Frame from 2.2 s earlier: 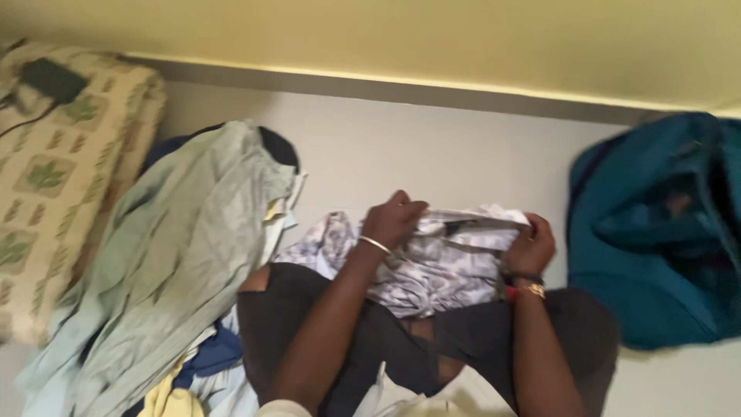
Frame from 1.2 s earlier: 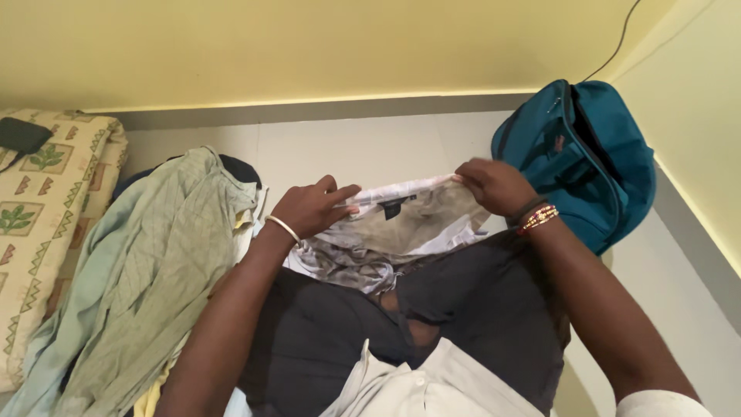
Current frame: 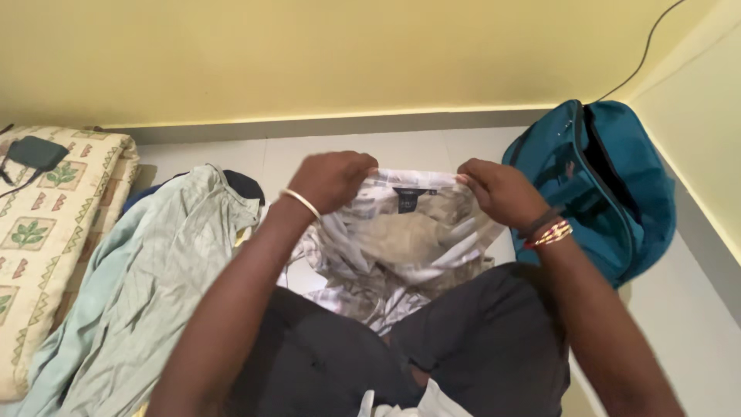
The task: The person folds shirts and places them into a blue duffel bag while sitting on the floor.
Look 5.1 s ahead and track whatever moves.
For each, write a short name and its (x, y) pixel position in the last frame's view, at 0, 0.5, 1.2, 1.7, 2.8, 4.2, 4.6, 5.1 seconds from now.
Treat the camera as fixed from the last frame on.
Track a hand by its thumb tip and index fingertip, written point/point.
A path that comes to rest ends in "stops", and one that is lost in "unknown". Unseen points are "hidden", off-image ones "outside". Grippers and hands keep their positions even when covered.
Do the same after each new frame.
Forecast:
white and lilac patterned shirt: (394, 243) (389, 249) (370, 239) (370, 236) (369, 234) (372, 241) (372, 241) (377, 245)
left hand: (370, 172)/(372, 168) (373, 200)/(372, 195) (383, 199)/(379, 198) (380, 196)/(378, 197) (336, 182)/(329, 186) (316, 194)/(309, 191) (310, 191)/(300, 195) (344, 214)/(337, 220)
right hand: (462, 182)/(462, 177) (421, 203)/(422, 202) (400, 208)/(398, 204) (385, 201)/(384, 197) (419, 210)/(427, 208) (440, 201)/(449, 205) (440, 206)/(452, 211) (428, 199)/(445, 213)

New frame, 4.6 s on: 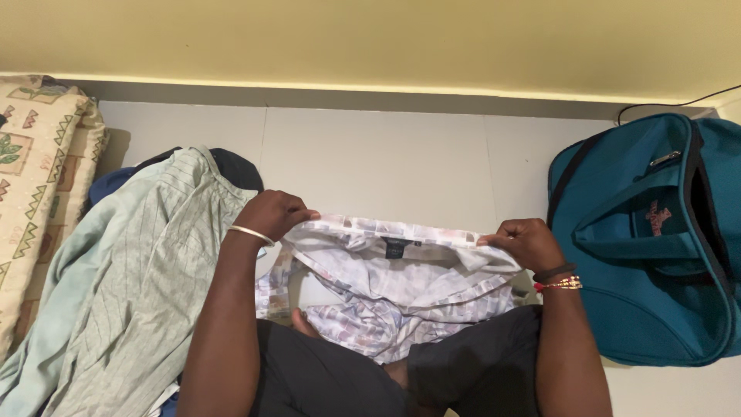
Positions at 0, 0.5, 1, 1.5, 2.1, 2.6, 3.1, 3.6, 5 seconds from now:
white and lilac patterned shirt: (394, 284) (399, 290) (396, 300) (394, 296) stops
left hand: (317, 217)/(303, 218) (360, 250)/(351, 255) (386, 285)/(382, 271) (381, 268)/(372, 269) (388, 259)/(377, 267) (401, 257)/(396, 260) (405, 260)/(401, 260) (406, 255)/(405, 260) (407, 262)/(429, 241)
right hand: (482, 241)/(497, 246) (468, 230)/(487, 247) (429, 272)/(433, 272) (430, 264)/(431, 256) (425, 268)/(426, 254) (419, 268)/(421, 250) (416, 266)/(419, 248) (414, 264)/(421, 244) (413, 268)/(421, 252)

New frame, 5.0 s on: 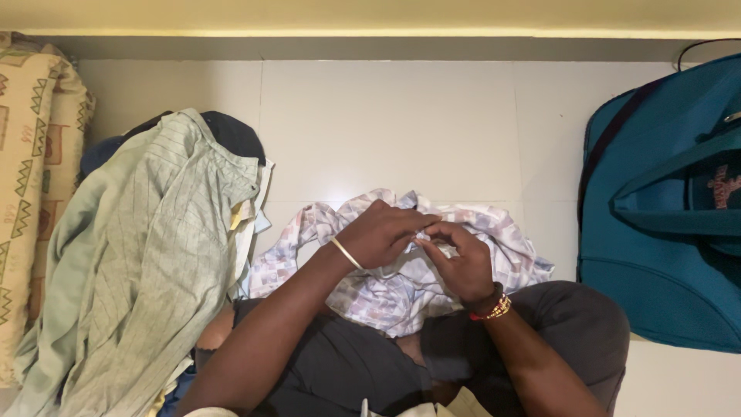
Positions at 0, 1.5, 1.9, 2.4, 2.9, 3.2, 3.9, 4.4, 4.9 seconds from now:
left hand: (415, 239)/(439, 217) (422, 233)/(423, 224) (421, 233)/(420, 220) (414, 227)/(407, 230) (411, 229)/(406, 229) (412, 231)/(409, 232) (414, 233)/(413, 233) stops

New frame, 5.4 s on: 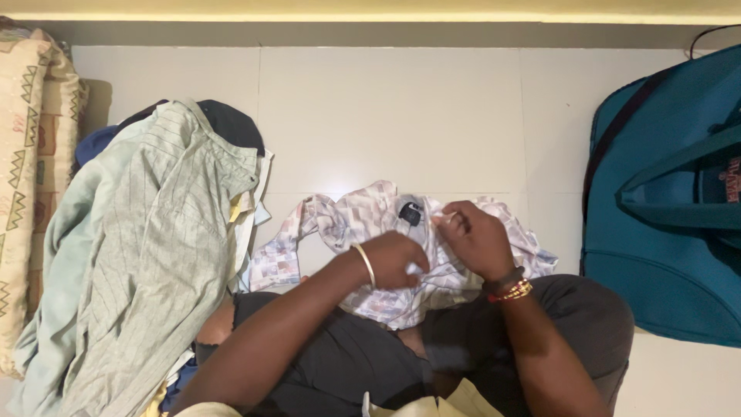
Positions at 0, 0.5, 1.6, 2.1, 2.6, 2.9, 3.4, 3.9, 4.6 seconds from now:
white and lilac patterned shirt: (399, 249) (406, 262) (406, 263) (402, 256) (403, 257) (407, 253) (410, 255) (409, 252) (414, 247)
left hand: (416, 282)/(425, 272) (413, 239)/(389, 233) (389, 231)/(389, 227) (370, 213)/(379, 212) (384, 231)/(392, 220) (375, 237)/(376, 201) (371, 216)/(366, 210) (381, 220)/(376, 213) (382, 210)/(365, 207)
right hand: (433, 225)/(445, 214) (439, 237)/(445, 227) (445, 254)/(466, 241) (455, 249)/(464, 246) (474, 233)/(471, 217) (522, 225)/(522, 217) (502, 236)/(510, 235) (490, 237)/(500, 219) (495, 215)/(492, 204)

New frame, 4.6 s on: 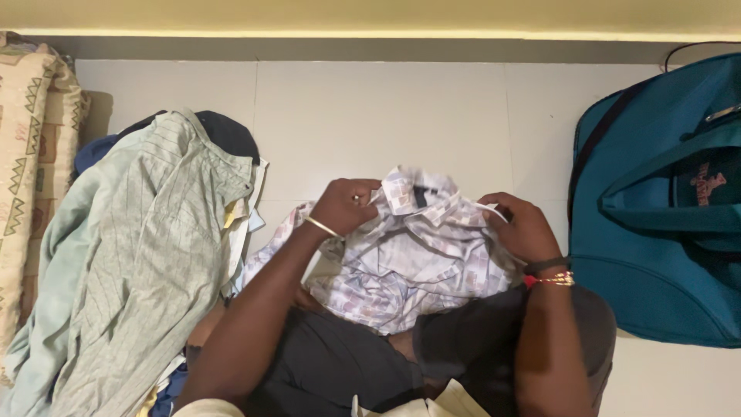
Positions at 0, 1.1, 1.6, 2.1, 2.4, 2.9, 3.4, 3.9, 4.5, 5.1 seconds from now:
white and lilac patterned shirt: (408, 253) (389, 265) (396, 267) (397, 264) (400, 266) (395, 262) (397, 256) (419, 224) (511, 288) (400, 199)
left hand: (375, 215)/(360, 213) (346, 258)/(368, 229) (351, 257)/(385, 236) (360, 250)/(375, 240) (355, 239)/(358, 221) (329, 202)/(335, 192) (337, 161)/(340, 159) (314, 141)/(285, 146) (470, 416)/(491, 396) (255, 114)/(247, 120)
right hand: (487, 221)/(484, 209) (428, 290)/(423, 274) (457, 284)/(462, 265) (465, 291)/(458, 260) (477, 272)/(474, 268) (498, 240)/(499, 238) (503, 237)/(508, 232) (621, 201)/(614, 205) (647, 224)/(637, 216) (558, 174)/(583, 137)

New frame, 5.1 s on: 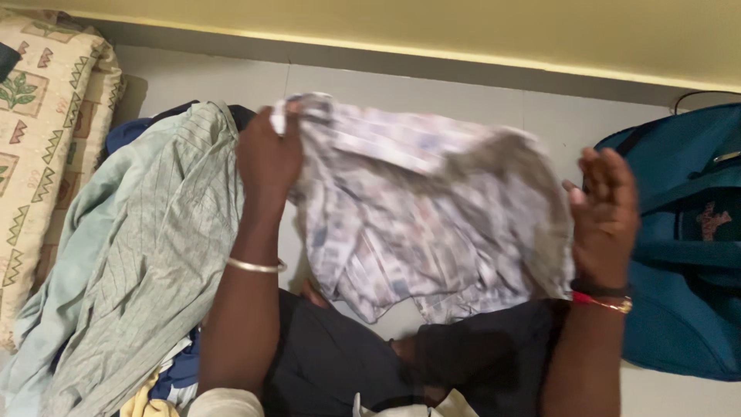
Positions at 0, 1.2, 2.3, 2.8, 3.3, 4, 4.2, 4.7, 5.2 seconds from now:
white and lilac patterned shirt: (423, 208) (421, 217) (420, 230) (424, 228) (400, 235) (405, 244) (399, 243) (393, 224) (414, 241)
left hand: (298, 115)/(288, 120) (388, 267)/(365, 268) (344, 248)/(334, 243) (370, 186)/(366, 175) (318, 177)/(304, 179) (381, 212)/(380, 200) (411, 223)/(413, 219) (336, 125)/(316, 122) (362, 191)/(356, 189)
right hand: (580, 200)/(606, 167) (493, 225)/(517, 209) (439, 282)/(449, 254) (476, 232)/(489, 233) (462, 240)/(476, 226) (448, 265)/(460, 258) (444, 274)/(459, 269) (454, 246)/(469, 251) (501, 225)/(518, 207)

